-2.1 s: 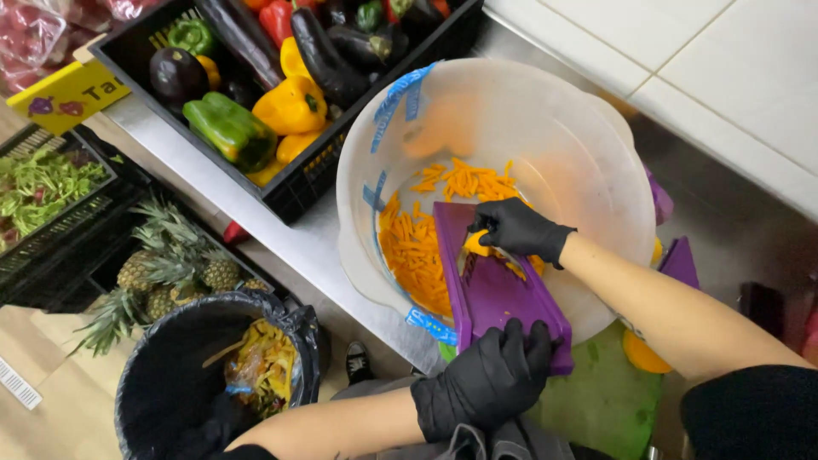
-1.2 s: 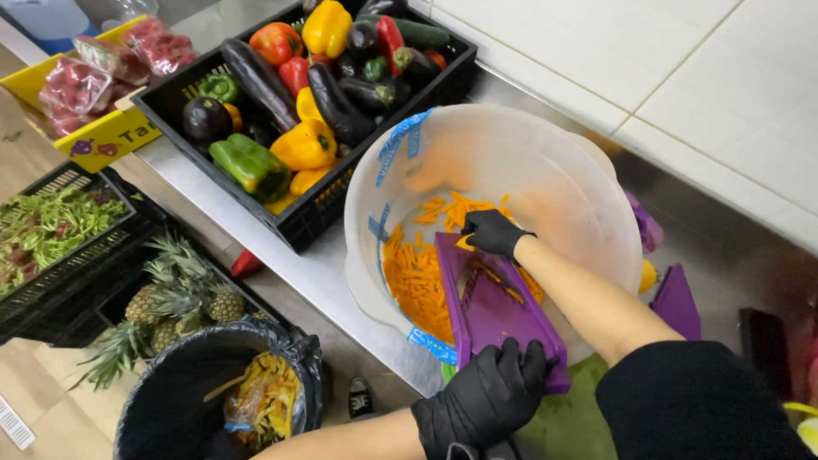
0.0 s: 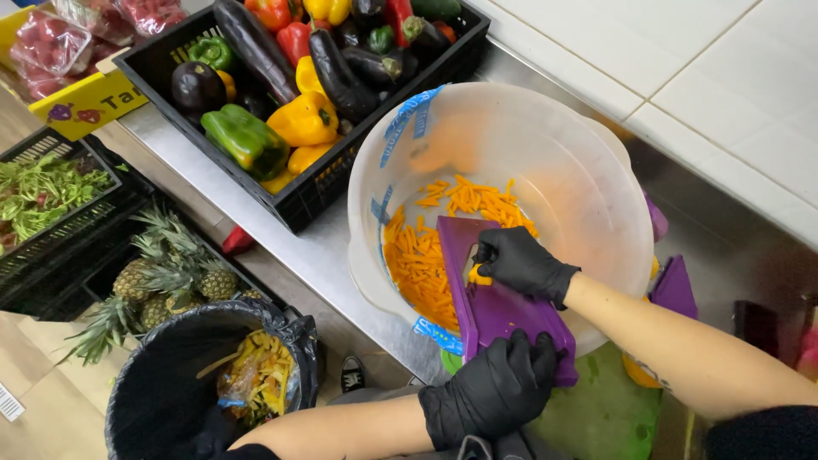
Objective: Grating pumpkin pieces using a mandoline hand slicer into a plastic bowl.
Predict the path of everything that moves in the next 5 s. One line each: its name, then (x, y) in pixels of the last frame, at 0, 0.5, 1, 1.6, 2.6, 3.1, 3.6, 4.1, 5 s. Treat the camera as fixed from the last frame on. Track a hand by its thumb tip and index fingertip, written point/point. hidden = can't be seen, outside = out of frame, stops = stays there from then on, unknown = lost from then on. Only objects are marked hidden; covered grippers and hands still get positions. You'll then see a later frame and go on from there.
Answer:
orange pumpkin piece: (479, 275) (469, 257) (463, 226) (469, 234) (481, 279) (472, 231) (485, 288) (471, 257) (482, 293)
right hand: (483, 271)/(488, 258) (470, 255)/(474, 243) (464, 230)/(467, 221) (470, 242)/(465, 232) (487, 278)/(482, 264) (474, 227)/(473, 220) (486, 290)/(488, 277) (475, 259)/(474, 247) (489, 291)/(483, 283)

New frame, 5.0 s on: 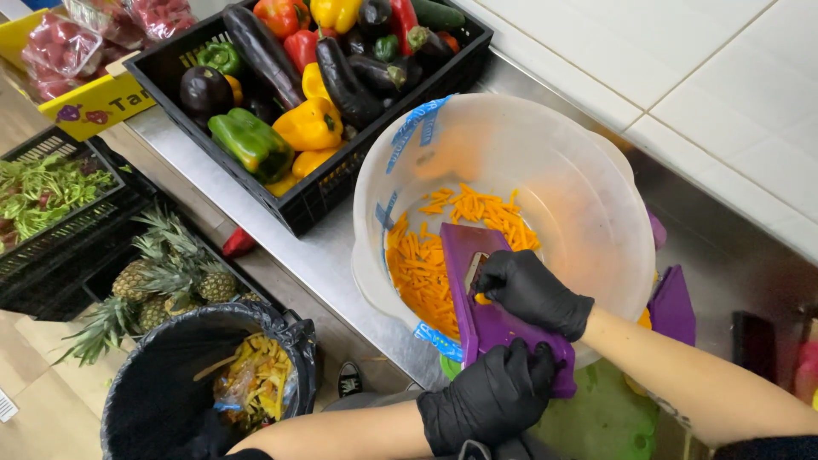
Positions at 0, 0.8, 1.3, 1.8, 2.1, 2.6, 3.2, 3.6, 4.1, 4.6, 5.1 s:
purple mandoline slicer: (501, 310) (502, 313) (501, 312) (503, 311) (494, 253) (433, 155) (437, 155) (422, 149) (431, 149) (422, 129) (422, 129)
orange pumpkin piece: (482, 298) (473, 281) (471, 258) hidden hidden hidden hidden hidden hidden hidden hidden
handful of pumpkin strips: hidden hidden hidden hidden hidden hidden hidden (509, 249) (509, 234) (515, 212) (509, 220)
left hand: (544, 385)/(548, 353) (539, 392)/(545, 355) (537, 378)/(539, 345) (541, 386)/(544, 356) (492, 270)/(511, 242) (399, 143)/(406, 110) (398, 137)/(389, 108) (437, 62)/(436, 58) (411, 69)/(428, 26) (489, 182)/(481, 157) (483, 215)/(485, 221)
right hand: (489, 296)/(483, 288) (478, 274)/(478, 268) (473, 254)/(474, 250) (489, 232)/(490, 230) (516, 197)/(518, 194) (471, 258)/(459, 223) (473, 271)/(450, 264) (513, 272)/(483, 245) (502, 252)/(495, 240) (501, 232)/(492, 221) (517, 195)/(491, 197)

